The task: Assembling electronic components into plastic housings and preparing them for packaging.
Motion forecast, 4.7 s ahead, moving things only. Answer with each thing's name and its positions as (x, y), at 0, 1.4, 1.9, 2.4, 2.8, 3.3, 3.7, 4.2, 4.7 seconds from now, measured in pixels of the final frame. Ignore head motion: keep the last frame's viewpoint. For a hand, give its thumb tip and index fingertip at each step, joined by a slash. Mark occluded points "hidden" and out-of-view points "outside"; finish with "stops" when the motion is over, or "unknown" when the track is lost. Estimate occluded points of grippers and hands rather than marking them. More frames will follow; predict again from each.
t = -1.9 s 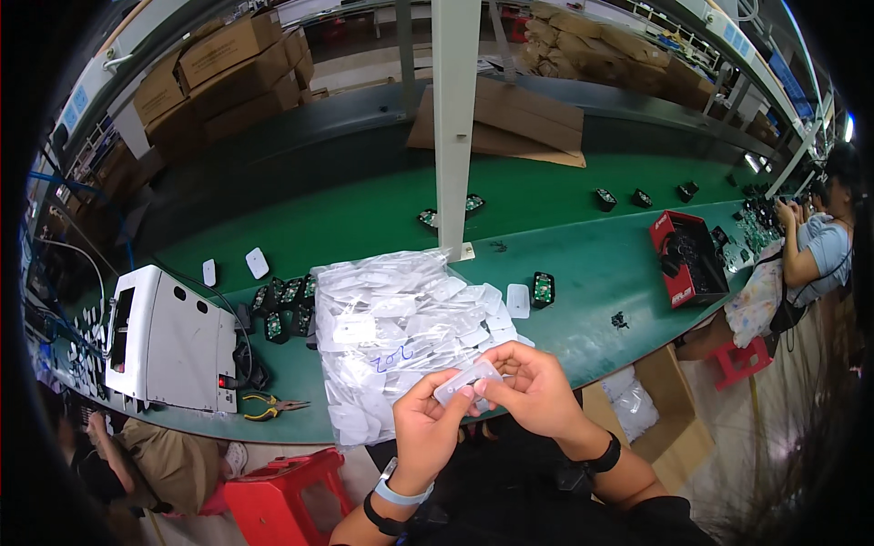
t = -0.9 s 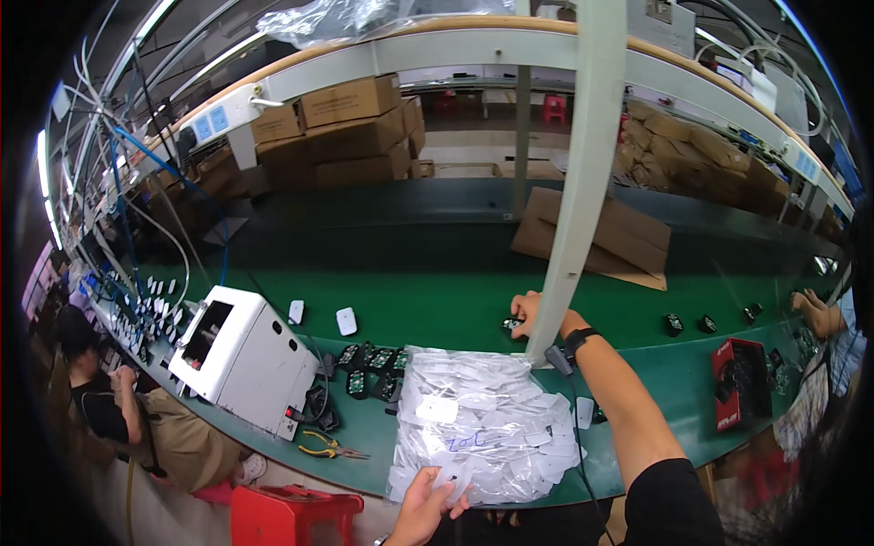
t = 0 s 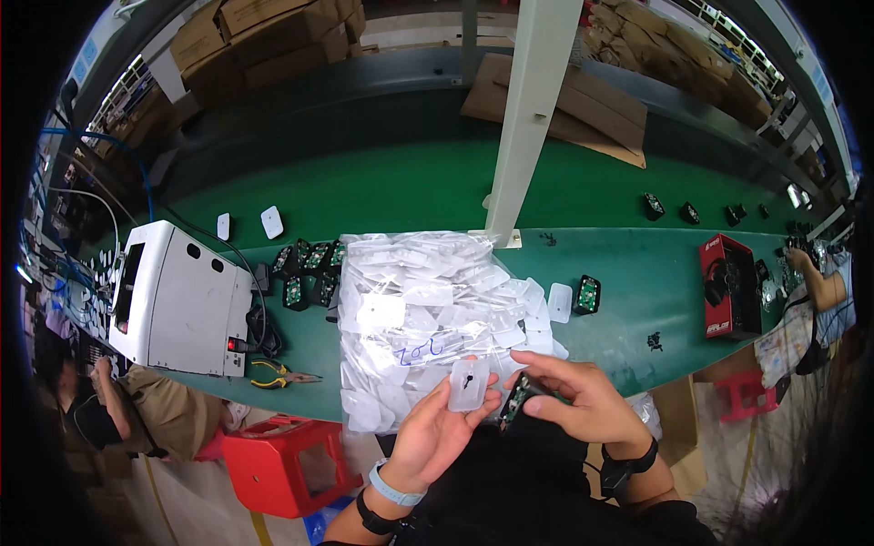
white plastic cover: (468, 384) (508, 390) (521, 424) (511, 422) (502, 401) (500, 383) (404, 288) (320, 206) (315, 207)
black housing with circuit board: (515, 403) (520, 396) (524, 404) (511, 403) (497, 382) (451, 323) (422, 284) hidden hidden
left hand: (450, 386)/(472, 359) (511, 412)/(498, 385) (496, 431)/(490, 411) (489, 436)/(482, 416) (477, 415)/(471, 394) (485, 405)/(479, 381) (409, 307)/(390, 296) (330, 219)/(313, 213) (504, 350)/(504, 332)
right hand: (523, 413)/(515, 375) (508, 414)/(515, 370) (513, 438)/(542, 392) (502, 442)/(523, 391) (498, 417)/(504, 369) (500, 395)/(502, 351) (518, 379)/(519, 331) (617, 376)/(617, 378) (660, 342)/(660, 338)

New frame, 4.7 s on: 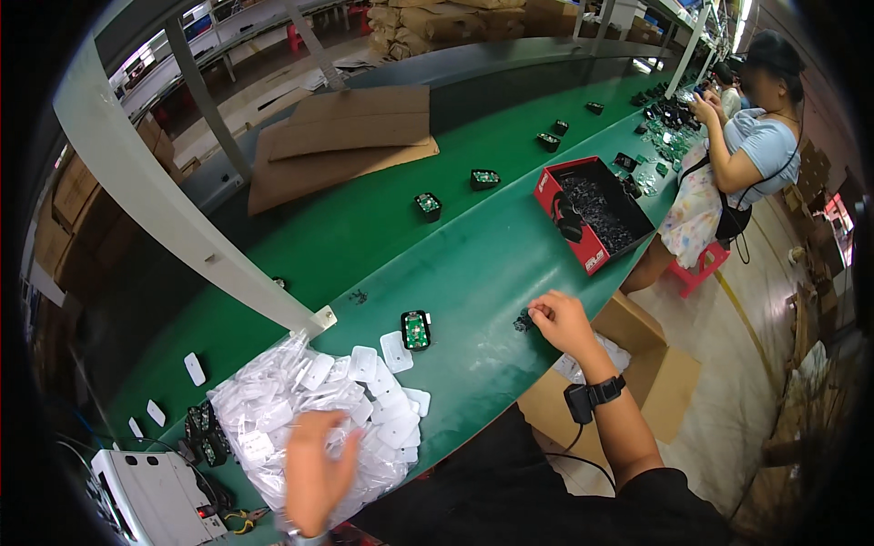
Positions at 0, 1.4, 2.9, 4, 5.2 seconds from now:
white plastic cover: (396, 351) (394, 342) (350, 457) (375, 462) (516, 347)
small black pin: hidden hidden (355, 457) (380, 460) (516, 342)
left hand: (352, 435)/(341, 421) (401, 359)/(385, 349) (373, 473)/(348, 444) (372, 466)/(364, 448) (419, 359)/(399, 346)
right hand: (536, 313)/(535, 309) (539, 322)/(534, 319) (366, 461)/(366, 450) (386, 469)/(372, 439) (540, 356)/(509, 312)

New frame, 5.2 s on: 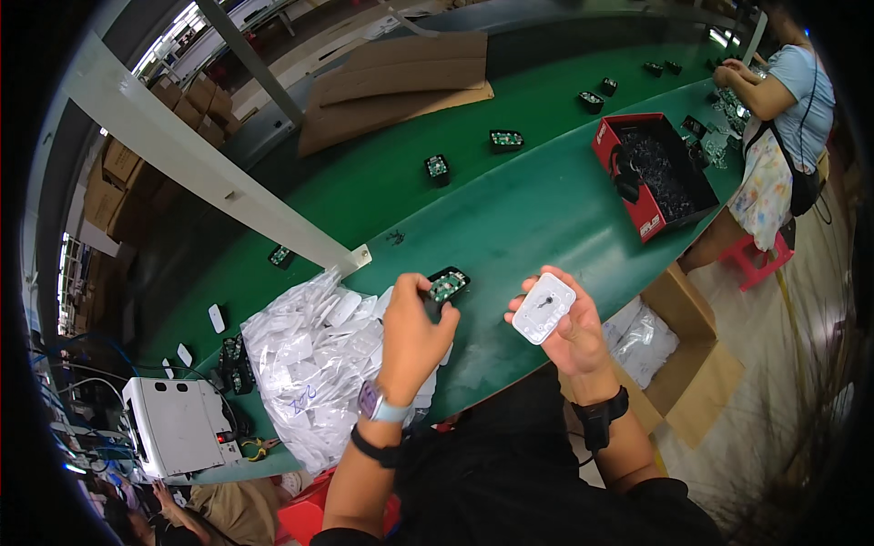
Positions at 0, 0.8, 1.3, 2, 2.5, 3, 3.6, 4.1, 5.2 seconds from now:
white plastic cover: (544, 307) (438, 353) (381, 374) (243, 288) (228, 313) stops
black housing with circuit board: (447, 285) (417, 358) (358, 376) hidden hidden hidden hidden hidden hidden
white plastic cover: hidden hidden hidden hidden hidden hidden hidden (344, 390) (384, 424)
pile of small black pins: (563, 283) (563, 283) (563, 283) (563, 283) (563, 283) (563, 283) (564, 279) (542, 286) (515, 302)
left hand: (448, 305)/(428, 289) (419, 382)/(412, 343) (370, 398)/(349, 368) (281, 411)/(274, 409) (319, 416)/(309, 399) (373, 356)/(370, 335) (348, 332)/(347, 317) (339, 388)/(319, 359) (372, 422)/(378, 388)
right hand: (568, 321)/(545, 267) (442, 386)/(432, 334) (381, 411)/(383, 376) (250, 301)/(250, 285) (273, 334)/(269, 315) (579, 261)/(579, 257) (565, 277)/(566, 270) (538, 329)/(548, 286) (588, 271)/(588, 266)

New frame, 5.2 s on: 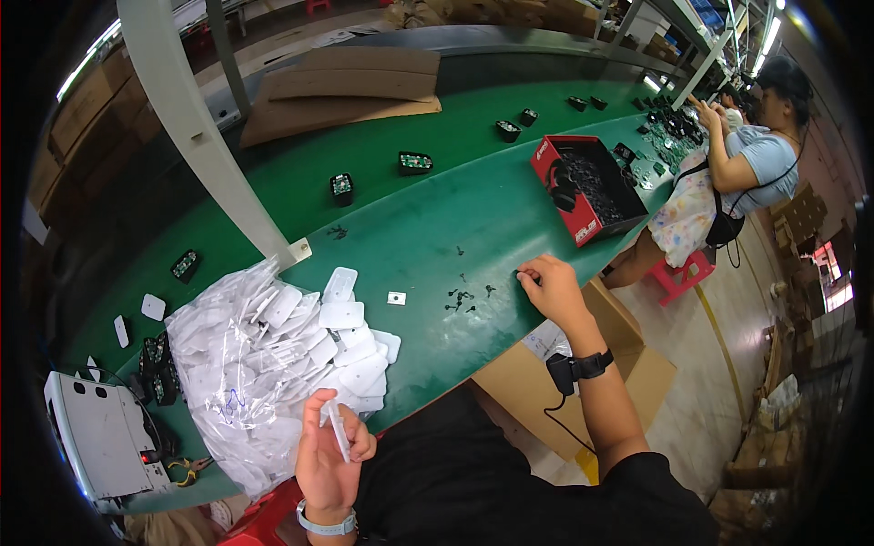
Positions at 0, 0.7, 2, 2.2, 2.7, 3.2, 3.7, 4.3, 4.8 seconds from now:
white plastic cover: (336, 429) (365, 431) (332, 422) (331, 428) (329, 436) (321, 437) (331, 415) (398, 340) (306, 406)
black housing with circuit board: (186, 265) (186, 265) (186, 265) (186, 265) (186, 265) (186, 265) (186, 265) (157, 289) (244, 444)
small black pin: (518, 272) (414, 395) (335, 440) (334, 434) (332, 434) (328, 438) (334, 413) (400, 333) (303, 402)
left hand: (324, 425)/(324, 388) (363, 431)/(366, 415) (342, 447)/(328, 423) (343, 445)/(336, 424) (337, 451)/(330, 426) (329, 443)/(325, 421) (317, 436)/(334, 420) (160, 301)/(148, 283) (250, 463)/(217, 412)
right hand: (527, 273)/(527, 268) (422, 392)/(408, 390) (348, 436)/(338, 432) (354, 430)/(340, 426) (338, 436)/(322, 408) (335, 440)/(315, 416) (354, 445)/(314, 389) (426, 356)/(382, 311) (328, 427)/(287, 373)

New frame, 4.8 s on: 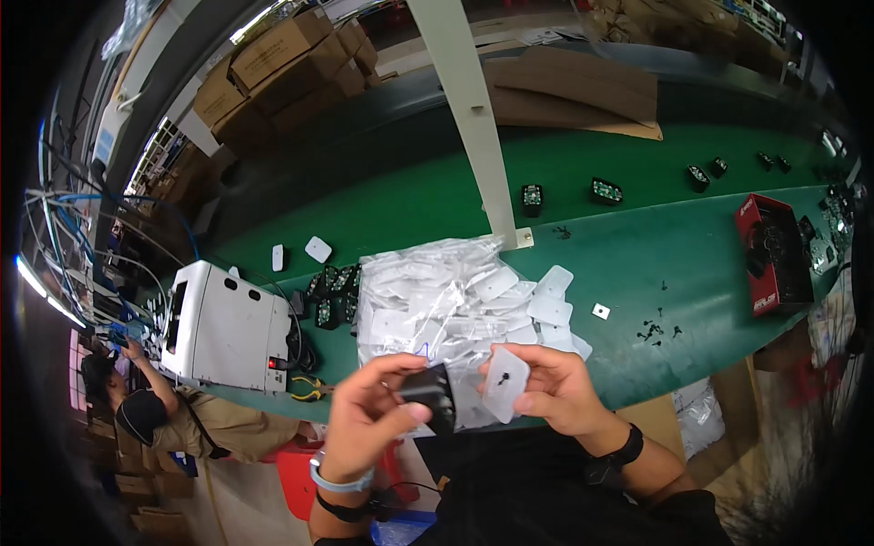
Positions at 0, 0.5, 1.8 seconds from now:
white plastic cover: (504, 382) (512, 409) (363, 239)
black housing with circuit board: (429, 396) (498, 420) (357, 242)
left hand: (425, 414)/(415, 360) (490, 434)/(483, 389) (363, 236)/(350, 234)
right hand: (516, 407)/(498, 348) (510, 442)/(505, 387) (664, 379)/(669, 373)

